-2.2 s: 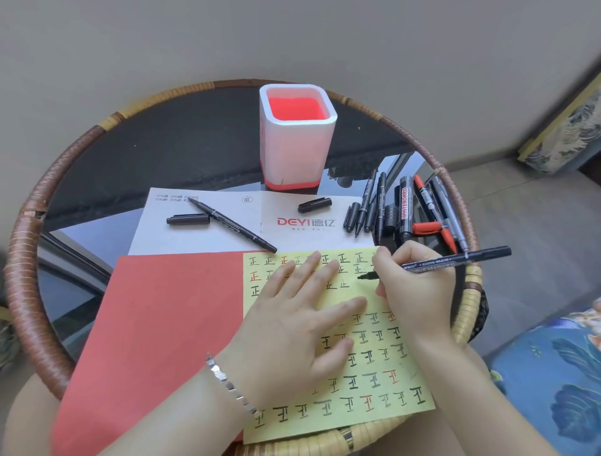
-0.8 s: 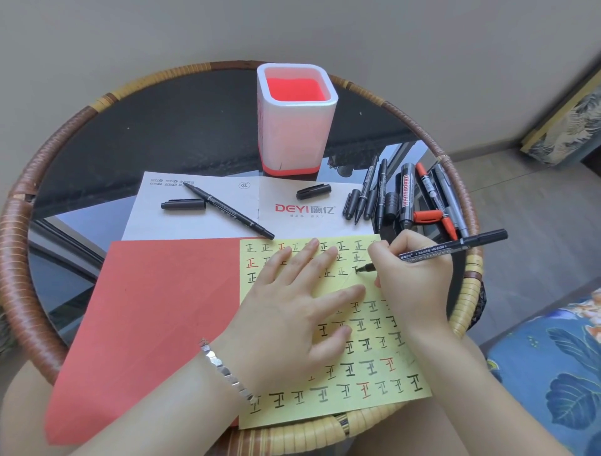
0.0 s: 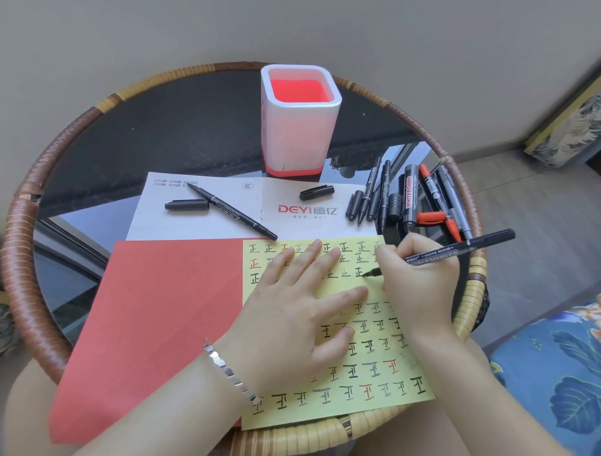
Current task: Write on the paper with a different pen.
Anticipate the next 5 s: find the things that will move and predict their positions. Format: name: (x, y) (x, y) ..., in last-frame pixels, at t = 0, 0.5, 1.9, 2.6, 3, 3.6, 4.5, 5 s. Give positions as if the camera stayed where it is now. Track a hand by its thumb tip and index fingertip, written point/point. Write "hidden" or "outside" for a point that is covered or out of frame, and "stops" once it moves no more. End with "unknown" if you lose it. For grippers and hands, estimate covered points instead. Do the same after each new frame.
thin black marker: (439, 254) (430, 248) (336, 194) stops
thin black marker: (369, 192) (369, 192) (363, 179) (461, 264) (463, 261) (454, 253) stops
left hand: (352, 326)/(363, 293) (354, 325)/(364, 292) (351, 329)/(361, 296) (351, 329)/(358, 298) (356, 328)/(355, 302) (359, 326)/(371, 294) stops
right hand: (384, 252)/(396, 274) (384, 213)/(385, 206) (361, 176)/(387, 184) (403, 229)/(396, 235) (393, 225)/(399, 245) (392, 242)/(407, 267) (390, 245)/(407, 267) (389, 247)/(406, 268)

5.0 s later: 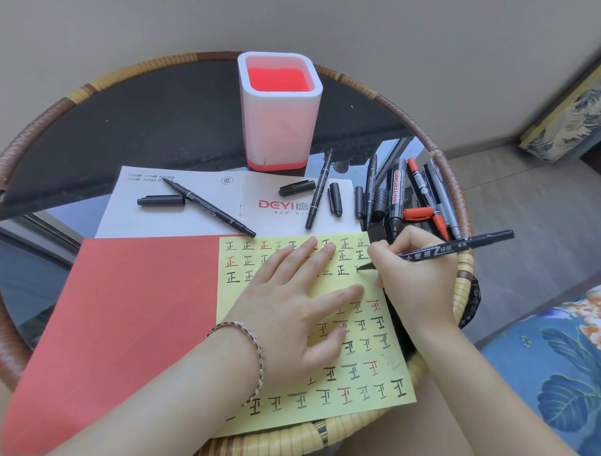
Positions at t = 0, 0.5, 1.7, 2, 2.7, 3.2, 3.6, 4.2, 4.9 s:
thin black marker: (437, 250) (433, 251) (349, 187) (341, 187) stops
thin black marker: (370, 191) (370, 191) (370, 191) (370, 191) (390, 167) (423, 263) (328, 271) (322, 265) (311, 264)
left hand: (340, 327)/(355, 292) (341, 328)/(356, 292) (347, 326)/(372, 280) (345, 326)/(371, 274) (343, 329)/(355, 295) (243, 327)/(252, 264) (250, 348)/(245, 281) (228, 357)/(241, 321) (222, 356)/(236, 305)
right hand: (373, 244)/(389, 266) (372, 246)/(389, 268) (365, 181)/(336, 169) (390, 170)/(373, 165) (384, 163)/(384, 184) (365, 241)/(350, 221) (275, 231)/(255, 245) (263, 245)/(268, 288) (249, 255)/(256, 288)

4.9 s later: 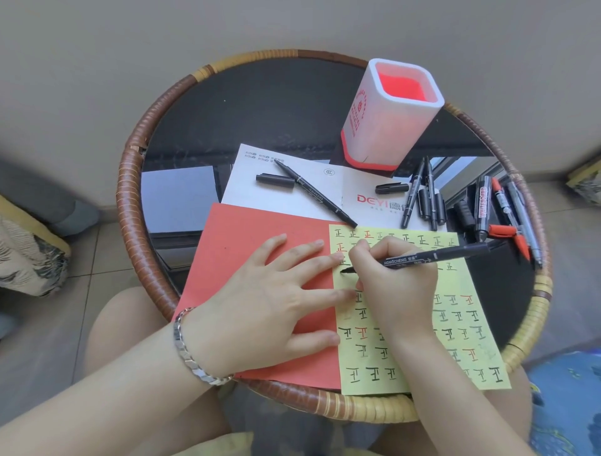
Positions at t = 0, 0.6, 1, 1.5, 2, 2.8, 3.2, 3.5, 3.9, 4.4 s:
thin black marker: (416, 259) (420, 259) (421, 259) (416, 260) (453, 262) (488, 220) (451, 210) stops
thick black permanent marker: (484, 208) (484, 208) (484, 208) (484, 208) (484, 208) (484, 208) (484, 208) (484, 208) (481, 200) (490, 222)
left hand: (330, 324)/(332, 283) (330, 328)/(335, 286) (326, 329)/(337, 287) (329, 328)/(336, 286) (354, 322)/(350, 295) (377, 302)/(363, 251) (381, 304)/(370, 239) (380, 304)/(367, 243) (379, 303)/(366, 249) (381, 301)/(372, 242)
right hand: (357, 241)/(361, 271) (361, 247)/(371, 277) (362, 244)/(371, 275) (357, 248)/(368, 280) (396, 218)/(404, 249) (498, 225)/(488, 201) (465, 194)/(447, 193) (503, 196)/(496, 193) (480, 192)/(480, 189) (452, 196)/(440, 232)

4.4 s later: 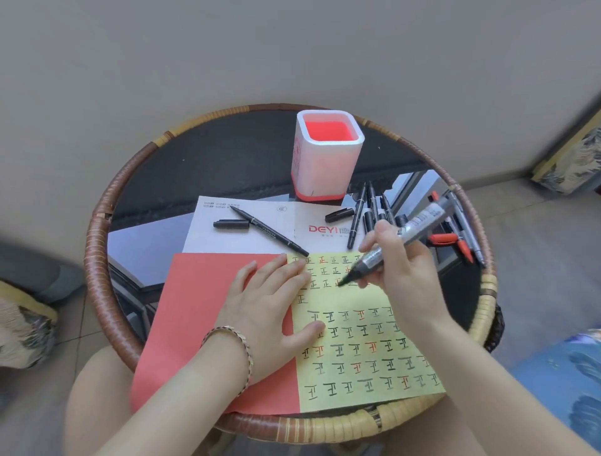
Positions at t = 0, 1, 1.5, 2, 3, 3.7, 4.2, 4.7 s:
thick black permanent marker: (399, 239) (379, 270) (379, 273) (399, 277) (435, 228) (418, 242) stops
red twin-tip marker: (452, 228) (452, 228) (452, 228) (452, 228) (452, 228) (452, 228) (450, 206) (385, 267)
left hand: (326, 322)/(320, 268) (326, 321)/(316, 276) (326, 320)/(316, 276) (325, 322)/(313, 281) (326, 322)/(321, 265) (326, 321)/(318, 282) (327, 320)/(318, 283) (328, 319)/(322, 269)
right hand: (368, 220)/(362, 253) (329, 268)/(346, 289) (329, 273)/(347, 293) (351, 271)/(364, 294) (426, 224)/(417, 210) (456, 223)/(452, 210) (444, 208)/(445, 195) (346, 244)/(331, 240)

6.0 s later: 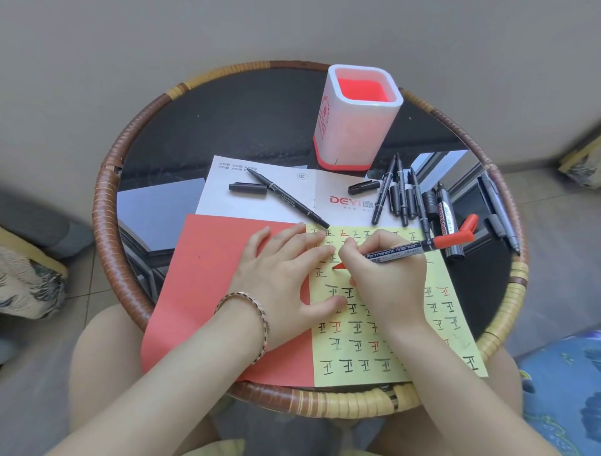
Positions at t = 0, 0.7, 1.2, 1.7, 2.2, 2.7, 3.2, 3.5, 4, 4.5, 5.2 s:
red twin-tip marker: (406, 250) (408, 250) (406, 251) (418, 251) (441, 264) (498, 222) (486, 222) stops
gray pen: (501, 212) (501, 212) (501, 212) (501, 212) (501, 212) (501, 212) (516, 211) (540, 186) (451, 249) (437, 254) (430, 254)
left hand: (350, 296)/(343, 240) (353, 297)/(344, 240) (351, 297)/(342, 240) (350, 296)/(342, 240) (355, 295)/(333, 264) (358, 296)/(338, 255) (360, 294)/(341, 255) (359, 293)/(340, 253) (360, 295)/(346, 237) (360, 292)/(342, 251) (359, 291)/(341, 250)
right hand: (346, 239)/(358, 263) (349, 244)/(362, 266) (347, 245)/(360, 268) (358, 246)/(371, 268) (414, 242)/(399, 227) (508, 226)/(478, 220) (502, 219)/(504, 206) (495, 200)/(489, 193) (363, 219)/(370, 237) (373, 241)/(386, 271) (369, 240)/(382, 267)

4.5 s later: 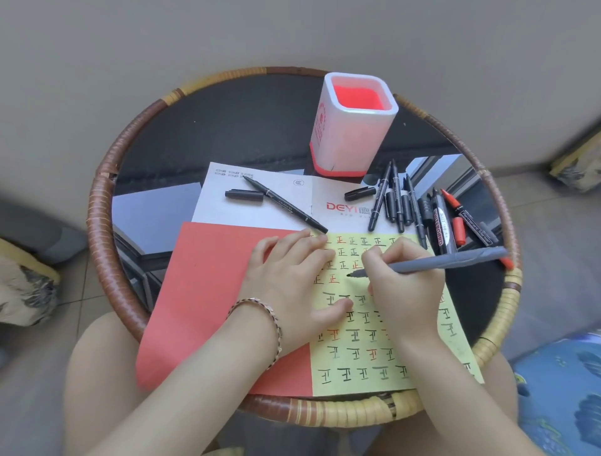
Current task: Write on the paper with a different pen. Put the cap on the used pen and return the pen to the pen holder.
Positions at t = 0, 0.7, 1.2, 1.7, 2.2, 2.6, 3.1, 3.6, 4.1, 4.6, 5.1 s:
gray pen: (432, 262) (426, 262) (429, 262) (428, 263) (430, 262) (452, 274) (527, 250) (528, 228) (505, 284) (508, 279) (496, 272)
dark gray pen cap: hidden hidden hidden hidden hidden hidden hidden (491, 223) (392, 246) (351, 251) (353, 265)
left hand: (356, 299)/(338, 258) (356, 299)/(338, 257) (357, 299)/(339, 254) (356, 300)/(338, 258) (356, 299)/(339, 256) (362, 298)/(350, 247) (355, 299)/(338, 270) (364, 298)/(346, 258) (397, 269)/(394, 249) (348, 260)/(369, 252) (346, 270)/(369, 258)
right hand: (369, 248)/(382, 277) (366, 247)/(378, 274) (369, 253)/(383, 278) (368, 251)/(382, 278) (369, 257)/(388, 282) (384, 226)/(388, 252) (459, 234)/(456, 221) (477, 226)/(490, 219) (379, 252)/(408, 242) (439, 221)/(393, 225) (450, 232)/(416, 258)

